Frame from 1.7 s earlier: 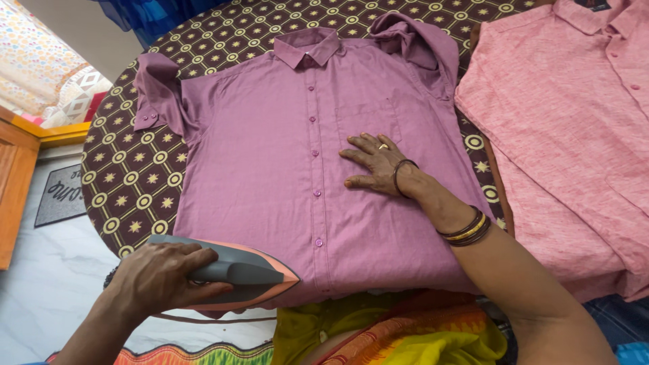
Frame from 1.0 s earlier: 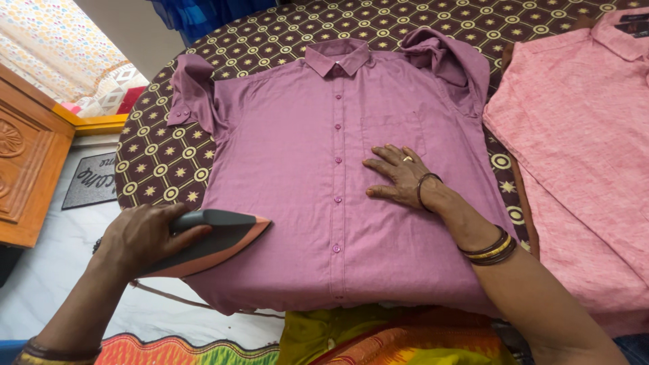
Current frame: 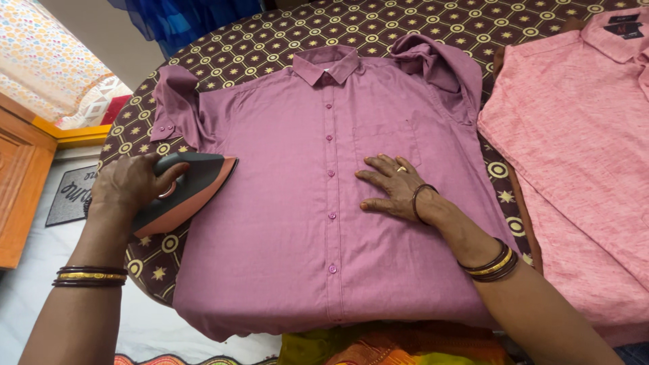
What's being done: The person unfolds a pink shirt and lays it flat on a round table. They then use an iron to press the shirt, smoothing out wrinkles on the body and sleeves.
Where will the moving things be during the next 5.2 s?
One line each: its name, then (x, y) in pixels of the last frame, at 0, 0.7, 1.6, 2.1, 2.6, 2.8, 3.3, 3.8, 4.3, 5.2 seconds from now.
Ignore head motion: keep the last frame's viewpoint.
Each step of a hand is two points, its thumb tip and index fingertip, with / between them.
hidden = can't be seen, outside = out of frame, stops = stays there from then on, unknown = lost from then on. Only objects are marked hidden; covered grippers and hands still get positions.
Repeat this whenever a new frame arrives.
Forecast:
grey and coral iron: (182, 191) (194, 174) (229, 140) (235, 122) (246, 112) (250, 109) (267, 106) (277, 115) (266, 153) (274, 114)
left hand: (186, 168)/(158, 167) (201, 151)/(177, 148) (227, 105)/(204, 102) (236, 89)/(218, 84) (244, 79)/(228, 80) (247, 77)/(232, 79) (264, 72)/(249, 74) (276, 80)/(260, 81) (272, 123)/(257, 115) (280, 81)/(263, 79)

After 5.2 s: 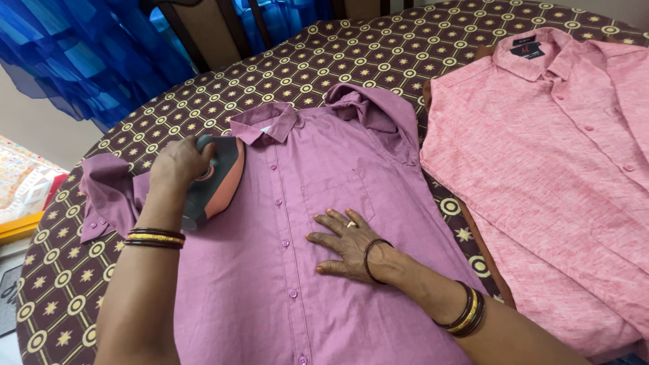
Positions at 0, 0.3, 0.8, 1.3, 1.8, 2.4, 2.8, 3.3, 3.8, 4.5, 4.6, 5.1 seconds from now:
grey and coral iron: (213, 179) (214, 185) (222, 226) (196, 296) (171, 231) (178, 211) (197, 242) (208, 305) (189, 357) outside outside (169, 303)
left hand: (213, 146)/(196, 146) (216, 150)/(198, 146) (228, 193)/(210, 187) (202, 263)/(187, 254) (168, 194)/(150, 199) (173, 176)/(157, 174) (200, 204)/(184, 196) (216, 276)/(208, 252) (203, 330)/(204, 293) outside outside (176, 286)/(146, 286)

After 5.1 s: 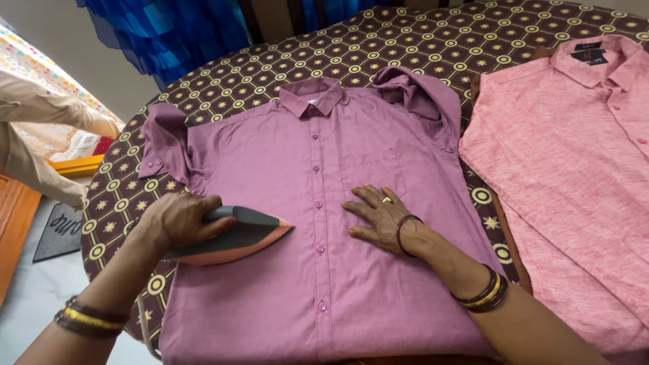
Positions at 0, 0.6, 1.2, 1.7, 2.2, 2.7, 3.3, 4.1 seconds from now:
grey and coral iron: (225, 234) (246, 167) (257, 146) (235, 195) (195, 264) (170, 302) (186, 219) (213, 181)
left hand: (233, 221)/(207, 217) (256, 148)/(233, 152) (252, 106)/(243, 121) (237, 161)/(228, 175) (191, 230)/(181, 247) (160, 269)/(152, 288) (181, 182)/(174, 198) (202, 137)/(192, 162)
right hand: (353, 234)/(346, 204) (352, 234)/(346, 205) (356, 235)/(350, 206) (370, 207)/(366, 198) (368, 210)/(363, 197) (366, 209)/(359, 196) stops

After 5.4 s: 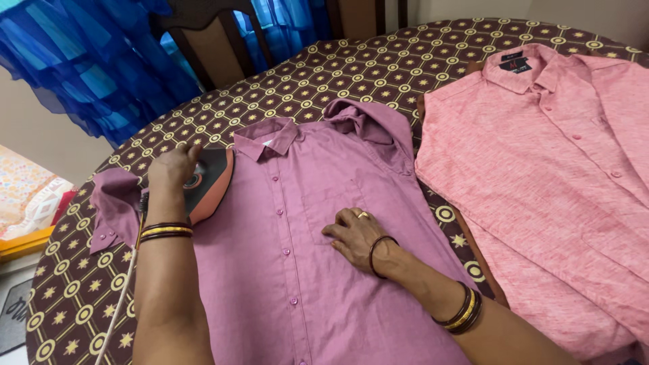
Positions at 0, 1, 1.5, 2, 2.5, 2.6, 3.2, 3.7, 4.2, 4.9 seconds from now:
grey and coral iron: (203, 184) (212, 246) (220, 285) (231, 274) (205, 267) (198, 270) (166, 278) (156, 299) outside (177, 352)
mauve-pink button-up shirt: (288, 260) (288, 260) (288, 260) (288, 260) (297, 270) (300, 273) (299, 257) (301, 260) (294, 243) (297, 252)
left hand: (198, 146)/(190, 149) (207, 203)/(198, 200) (183, 244)/(193, 243) (182, 275)/(171, 251) (142, 244)/(133, 234) (138, 243)/(130, 232) (137, 231)/(135, 223) (128, 235)/(131, 225) (128, 235)/(130, 226) (147, 234)/(150, 211)
right hand: (332, 245)/(326, 232) (328, 247)/(319, 237) (187, 250)/(214, 220) (200, 249)/(219, 220) (173, 256)/(177, 223) (164, 260)/(169, 228) (134, 271)/(133, 246) (123, 294)/(119, 264) (108, 364)/(102, 327) (146, 333)/(160, 282)

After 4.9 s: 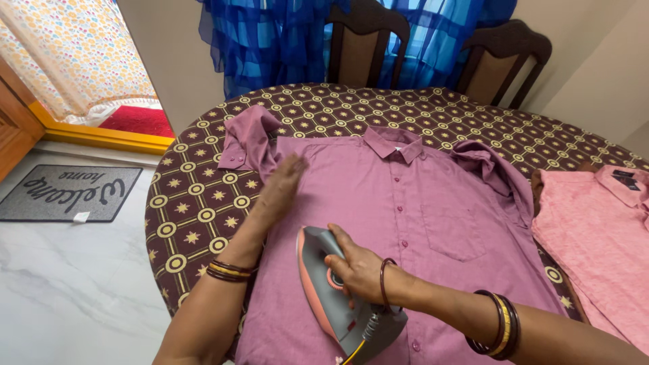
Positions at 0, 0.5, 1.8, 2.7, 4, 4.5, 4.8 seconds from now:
grey and coral iron: (342, 289) (357, 226) (341, 159) (338, 178) (371, 166) (382, 176) (387, 186)
left hand: (292, 179)/(306, 162) (305, 198)/(305, 177) (300, 196)/(303, 178) (288, 188)/(287, 175) unknown
right hand: (329, 261)/(334, 225) (347, 199)/(349, 174) (329, 135)/(332, 118) (329, 148)/(328, 134) (367, 138)/(370, 123) (378, 148)/(382, 136) (384, 158)/(387, 149)

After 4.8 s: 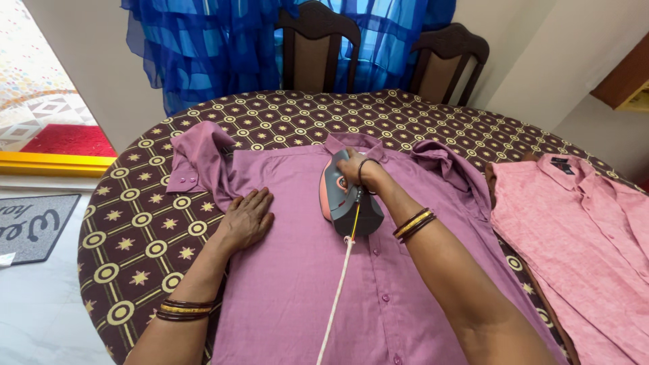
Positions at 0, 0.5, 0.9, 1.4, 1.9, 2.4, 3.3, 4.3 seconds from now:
grey and coral iron: (348, 193) (341, 185) (323, 189) (308, 202) (303, 240) (287, 244) (275, 295) (323, 216)
mauve-pink button-up shirt: (377, 262) (377, 262) (377, 262) (374, 258) (375, 258) (375, 261) (371, 250) (372, 250)
left hand: (270, 216)/(268, 194) (234, 190)/(238, 178) (211, 189)/(197, 174) (226, 191)/(222, 173) (224, 190)/(222, 184) (217, 186)/(218, 181) (188, 176)/(196, 170) (186, 169)/(181, 163)
right hand: (341, 165)/(344, 155) (327, 155)/(334, 141) (310, 159)/(311, 148) (293, 176)/(292, 156) (288, 218)/(275, 192) (269, 227)/(251, 202) (256, 281)/(234, 249) (309, 183)/(315, 164)

